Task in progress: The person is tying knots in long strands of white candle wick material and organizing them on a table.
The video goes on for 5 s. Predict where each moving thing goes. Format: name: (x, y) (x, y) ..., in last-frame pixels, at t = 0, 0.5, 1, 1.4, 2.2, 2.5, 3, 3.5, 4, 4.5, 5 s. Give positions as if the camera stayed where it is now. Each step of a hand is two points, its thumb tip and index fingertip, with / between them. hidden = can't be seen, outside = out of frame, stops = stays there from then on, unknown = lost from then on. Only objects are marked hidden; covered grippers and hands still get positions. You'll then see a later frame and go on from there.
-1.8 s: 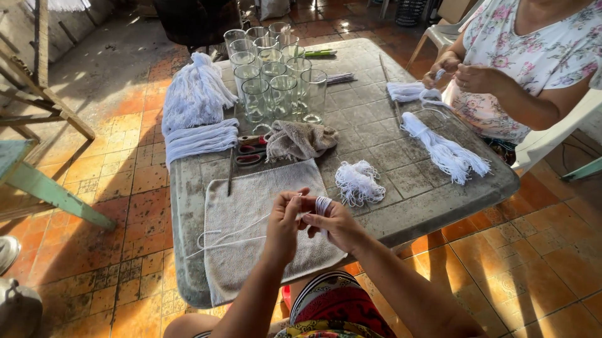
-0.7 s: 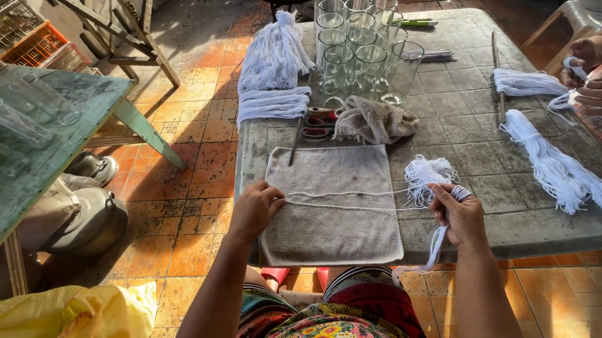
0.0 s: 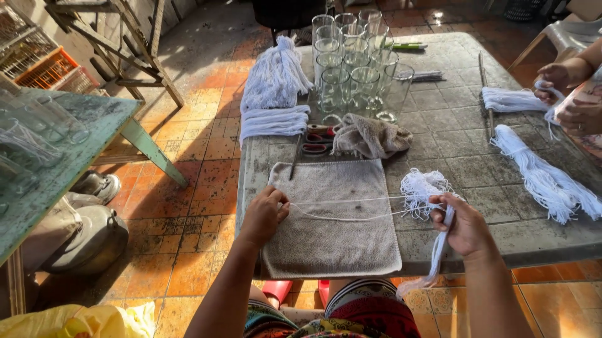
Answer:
bundle of knotted white wicks: (440, 239) (458, 219) (382, 229) (382, 232) (375, 230) (394, 230) (364, 264) (383, 255) (386, 251) (384, 248) (524, 245)
single white wick strand: (346, 208) (344, 203) (300, 214) (299, 214) (284, 224) (295, 226) (292, 226) (290, 240) (299, 234) (300, 235) (453, 240)
left hand: (288, 205)/(286, 207) (275, 211)/(271, 212) (356, 232)/(358, 231) (349, 235)/(353, 234) (341, 220)/(351, 210) (362, 229)/(364, 227) (372, 247)/(374, 243) (363, 221)/(364, 215) (366, 223)/(365, 223) (366, 226)/(367, 223) (345, 223)/(348, 217)
right hand: (445, 195)/(439, 198) (439, 204)/(437, 202) (356, 229)/(353, 226) (355, 234)/(355, 233) (349, 234)/(350, 230) (364, 227)/(365, 225) (362, 231)/(350, 234) (371, 226)/(370, 225) (371, 223)/(371, 220) (397, 216)/(395, 225) outside

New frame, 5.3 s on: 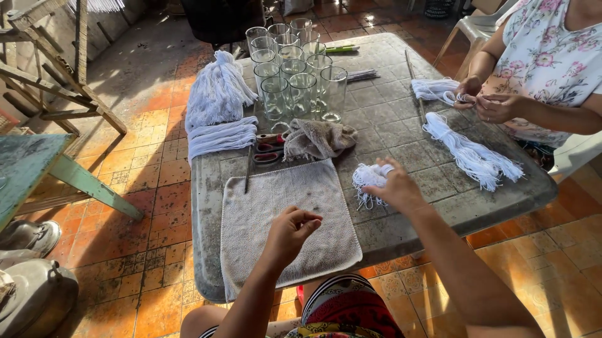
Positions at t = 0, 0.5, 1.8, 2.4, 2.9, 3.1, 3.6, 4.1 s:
bundle of knotted white wicks: (385, 171) (380, 181) (371, 230) (393, 231) (395, 232) (394, 232) (395, 229) (394, 227)
tangled pile of loose white wicks: (370, 181) (351, 183) (384, 184) stops
single white wick strand: hidden hidden (307, 192) (326, 224) (318, 225) (314, 226) (313, 222) (313, 202)
left hand: (319, 223)/(320, 221) (337, 186)/(330, 180) (257, 199)/(259, 194) (293, 257)/(298, 249) (252, 237)/(255, 237) (246, 235)/(247, 233) (258, 227)/(257, 229) (249, 201)/(246, 202)
right hand: (360, 189)/(379, 162) (362, 185)/(360, 175) (360, 191)/(357, 193) (396, 189)/(386, 186) (397, 188)/(388, 185) (395, 189)/(387, 185) (400, 186)/(393, 183) (390, 190)/(385, 188)

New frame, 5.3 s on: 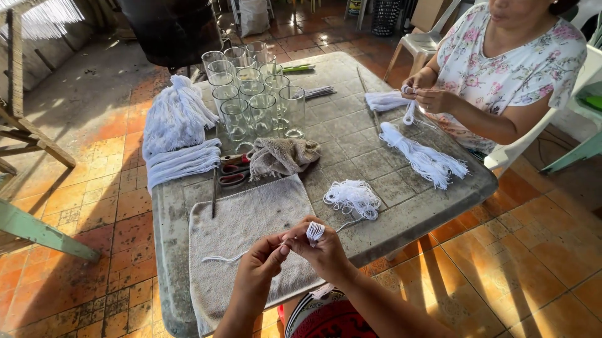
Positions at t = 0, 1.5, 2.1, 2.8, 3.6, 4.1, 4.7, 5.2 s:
bundle of knotted white wicks: (315, 233) (311, 261) (307, 271) (412, 227) (353, 245) (386, 238) (346, 204) (312, 234)
tangled pile of loose white wicks: (353, 197) (353, 197) (353, 197) (353, 197) (310, 206) (339, 197) (366, 203) (366, 203)
single white wick strand: (230, 258) (226, 268) (226, 269) (359, 226) hidden hidden hidden hidden
single white wick strand: hidden hidden hidden hidden hidden (236, 215) (242, 246) (234, 252)
left hand: (289, 248)/(294, 241) (289, 234)/(288, 235) (296, 238)/(296, 235) (294, 248)/(295, 246) (295, 225)/(291, 218) (179, 229)/(177, 233) (237, 245)/(240, 242) (300, 248)/(289, 209)
right hand: (286, 243)/(287, 240) (296, 231)/(295, 231) (302, 271)/(303, 269) (472, 173)/(472, 155) (319, 212)/(318, 203) (363, 197)/(365, 191) (336, 222)/(326, 197) (291, 245)/(289, 246)

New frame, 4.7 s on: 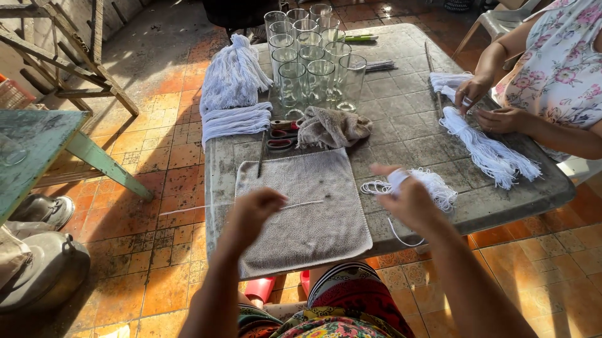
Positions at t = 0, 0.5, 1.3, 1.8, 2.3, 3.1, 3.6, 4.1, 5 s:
bundle of knotted white wicks: (397, 182) (356, 206) (413, 229) (417, 228) (419, 225) (429, 209) (344, 200) (330, 231) (340, 230)
single white wick strand: (287, 206) (280, 208) (331, 201) (333, 213) (336, 212) (331, 182) (254, 222) (255, 221) (250, 226)
left hand: (282, 203)/(286, 201) (346, 215)/(338, 177) (259, 200)/(259, 201) (290, 223)/(287, 222) (268, 203)/(266, 203) (249, 203)/(246, 198) (318, 205)/(323, 201) (328, 222)/(329, 221) (317, 196)/(314, 199)
right hand: (383, 198)/(376, 172) (334, 213)/(331, 214) (396, 185)/(394, 187) (415, 184)/(410, 183) (407, 186)/(410, 188) (431, 165)/(432, 165) (319, 205)/(318, 203) (318, 208)/(308, 212) (323, 197)/(323, 194)

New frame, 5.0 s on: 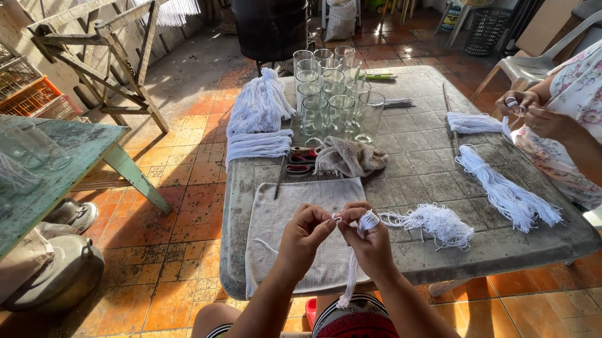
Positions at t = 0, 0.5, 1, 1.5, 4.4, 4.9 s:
bundle of knotted white wicks: (355, 258) (351, 263) (511, 241) (434, 206) hidden hidden
tangled pile of loose white wicks: (439, 224) (439, 224) (439, 224) (409, 210) (402, 213) (402, 213)
single white wick strand: (268, 245) (270, 247) (411, 260) hidden hidden hidden
left hand: (334, 223)/(331, 225) (334, 223)/(336, 223) (326, 233)/(328, 226) (341, 225)/(342, 220) (260, 205)/(260, 210) (272, 202)/(272, 208)
right hand: (339, 224)/(340, 220) (346, 241)/(327, 213) (589, 187)/outside (417, 213)/(420, 205) unknown

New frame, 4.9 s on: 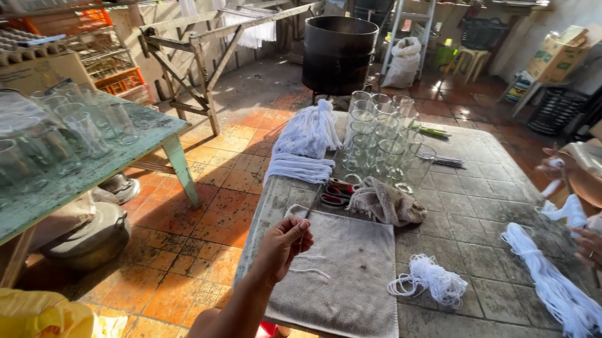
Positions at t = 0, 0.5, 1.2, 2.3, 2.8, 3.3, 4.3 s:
bundle of knotted white wicks: hidden (470, 318) (407, 325) (447, 319) (456, 328) (451, 325) (388, 272)
single white wick strand: (306, 263) (325, 270) (325, 268) (349, 261) (355, 258) (355, 256) (306, 248)
left hand: (308, 222)/(306, 228) (337, 243)/(333, 246) (240, 216)/(241, 216) (299, 245)/(297, 246) (311, 253)/(310, 252) (304, 237)/(303, 238) (349, 251)/(357, 247)

